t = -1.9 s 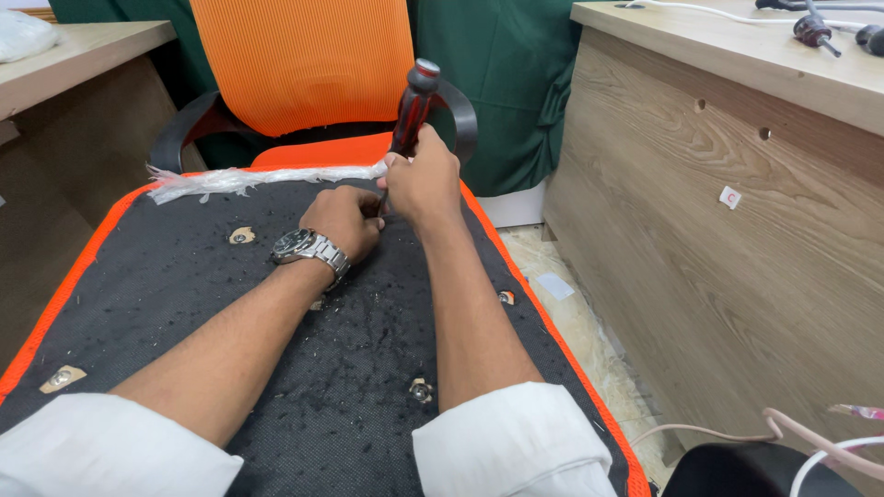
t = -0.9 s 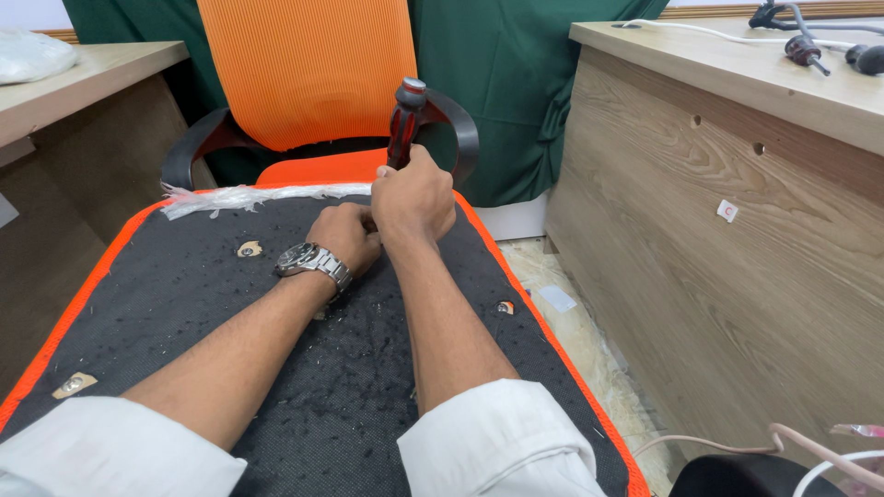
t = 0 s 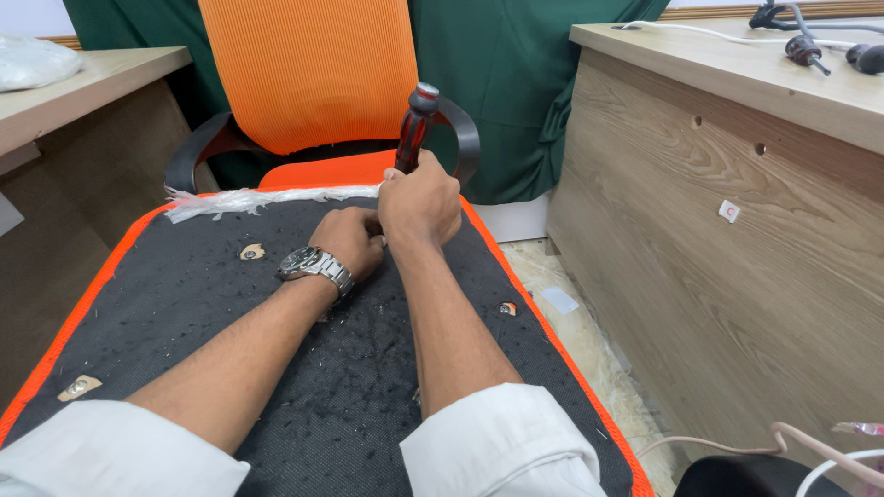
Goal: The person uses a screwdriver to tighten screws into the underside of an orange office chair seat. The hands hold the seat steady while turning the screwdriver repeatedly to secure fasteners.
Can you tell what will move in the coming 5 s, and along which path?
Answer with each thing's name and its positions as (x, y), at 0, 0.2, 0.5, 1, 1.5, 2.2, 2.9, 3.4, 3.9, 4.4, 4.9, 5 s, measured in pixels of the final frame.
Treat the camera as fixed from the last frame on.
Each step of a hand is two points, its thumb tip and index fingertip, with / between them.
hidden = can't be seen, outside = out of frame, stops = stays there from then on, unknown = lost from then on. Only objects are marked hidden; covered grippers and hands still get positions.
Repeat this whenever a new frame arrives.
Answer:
red and black screwdriver: (407, 155) (408, 154) (414, 155) (403, 135) (373, 136) (352, 153) (361, 164) (359, 168) (351, 172) (344, 173) (344, 170) (336, 168)
orange chair seat with black underside: (334, 353) (334, 353) (334, 353) (340, 349) (355, 341) (399, 344) (401, 354) stops
left hand: (381, 238)/(386, 225) (379, 237)/(386, 226) (375, 240)/(380, 226) (319, 230)/(310, 210) (251, 221)/(188, 208) (293, 230)/(225, 225) (331, 254)/(333, 248) (335, 260)/(334, 250) (345, 261)/(328, 257) (343, 247)/(340, 241) (342, 238)/(344, 240) (343, 235)/(350, 234)
right hand: (391, 172)/(406, 169) (392, 171)/(403, 173) (396, 171)/(407, 174) (390, 149)/(411, 140) (374, 159)/(381, 152) (342, 171)/(363, 150) (345, 181)/(366, 169) (343, 184)/(363, 170) (332, 186)/(354, 176) (337, 191)/(340, 177) (318, 178)/(340, 170) (326, 181)/(333, 161)

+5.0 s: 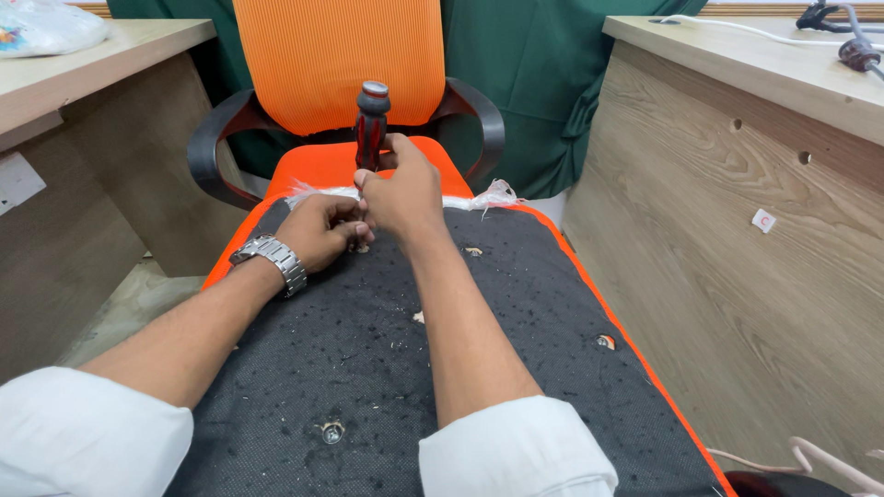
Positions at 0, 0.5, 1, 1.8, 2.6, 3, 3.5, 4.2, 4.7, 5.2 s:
red and black screwdriver: (367, 156) (374, 162) (383, 162) (385, 163) (384, 163) (376, 162) (384, 160) (381, 160) (382, 162) (390, 164)
left hand: (369, 225)/(375, 224) (370, 230)/(372, 231) (374, 231)/(372, 234) (377, 233)/(367, 235) (373, 234)/(370, 231) (371, 234)/(363, 238) (365, 231)/(364, 231) (378, 229)/(378, 234) (372, 231)/(377, 232) (380, 237)/(366, 238)
right hand: (357, 169)/(364, 149) (355, 172)/(367, 156) (362, 168)/(380, 159) (368, 165)/(376, 148) (358, 163)/(390, 161) (357, 169)/(379, 163) (360, 165)/(398, 173) (358, 163)/(370, 135) (367, 168)/(379, 147) (363, 170)/(398, 150)

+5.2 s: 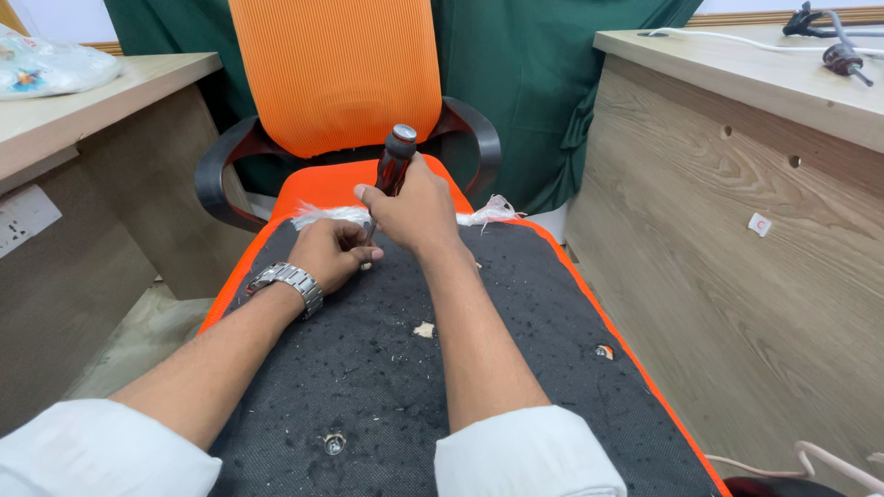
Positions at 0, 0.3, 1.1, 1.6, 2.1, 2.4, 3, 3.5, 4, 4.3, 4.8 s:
left hand: (379, 254)/(365, 255) (374, 252)/(370, 252) (374, 255)/(373, 244) (376, 243)/(374, 246) (371, 234)/(376, 235) (374, 233)/(376, 245) (371, 229)/(375, 234) (374, 235)/(370, 247) (374, 235)/(373, 248) (373, 234)/(377, 245) (371, 247)/(371, 244)
right hand: (361, 191)/(394, 170) (361, 194)/(389, 175) (385, 188)/(403, 158) (378, 188)/(392, 166) (368, 184)/(391, 182) (366, 170)/(380, 160) (374, 186)/(396, 173) (364, 185)/(394, 183) (368, 187)/(398, 186) (376, 185)/(396, 176) (379, 183)/(405, 179)

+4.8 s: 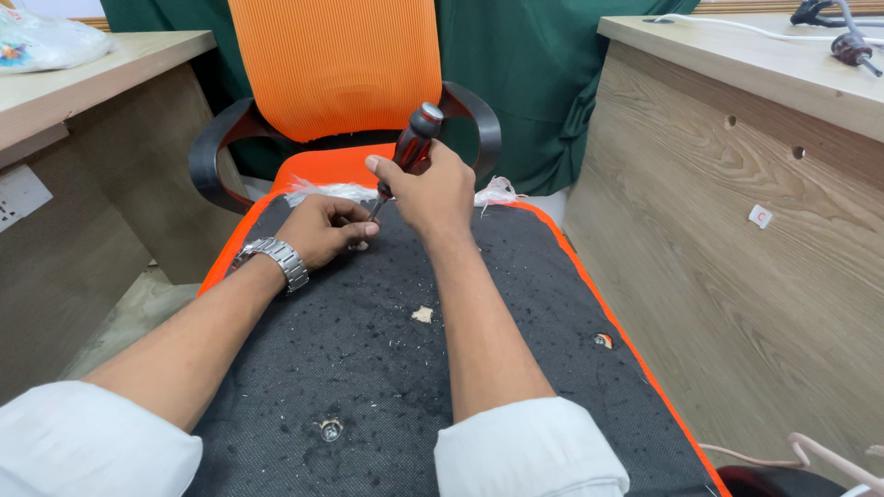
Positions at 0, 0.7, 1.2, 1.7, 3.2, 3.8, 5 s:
red and black screwdriver: (401, 163) (391, 158) (394, 157) (382, 154) stops
right hand: (379, 164)/(406, 161) (376, 159)/(382, 139) (380, 158)/(387, 140) (377, 167)/(386, 142) (364, 161)/(386, 149) (377, 157)/(390, 122) (366, 162)/(380, 145)

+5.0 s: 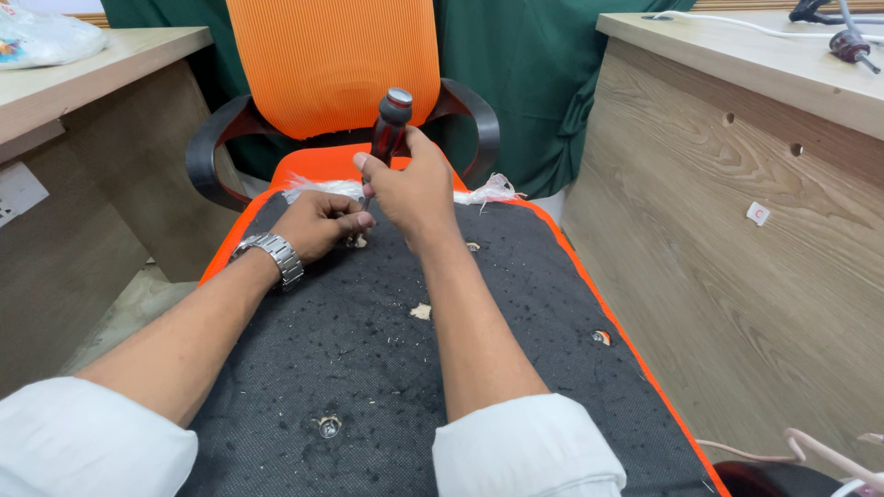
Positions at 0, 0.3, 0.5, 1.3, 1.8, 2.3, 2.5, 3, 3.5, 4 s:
right hand: (363, 160)/(376, 142) (365, 159)/(386, 156) (356, 149)/(363, 143) (350, 167)/(374, 175) (354, 167)/(372, 162) (358, 165)/(372, 154) (367, 167)/(382, 136) (367, 170)/(389, 156) (369, 167)/(392, 160) (360, 180)/(391, 166)

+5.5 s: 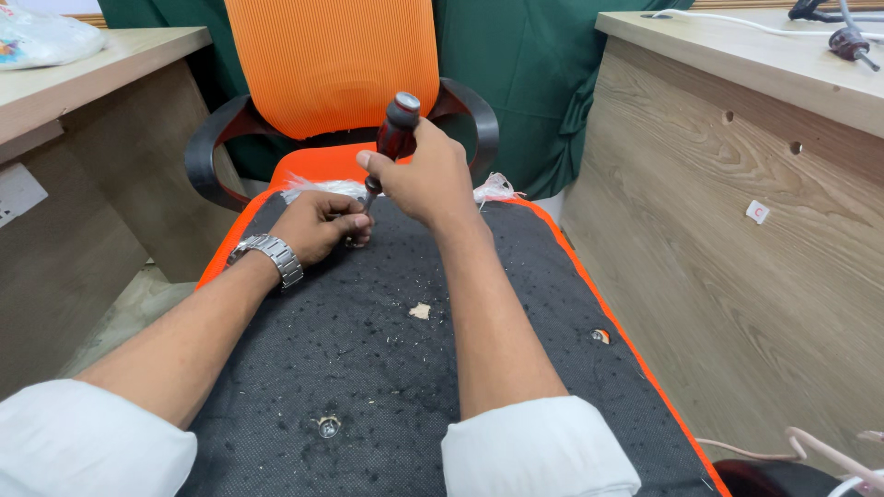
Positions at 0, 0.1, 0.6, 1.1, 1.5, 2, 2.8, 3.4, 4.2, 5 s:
right hand: (364, 155)/(394, 139) (376, 136)/(391, 111) (363, 145)/(371, 120) (365, 146)/(378, 130) (372, 155)/(375, 127) (365, 142)/(375, 127) (366, 143)/(379, 129) (371, 156)/(389, 133) (368, 159)/(398, 155) (382, 148)/(393, 109)

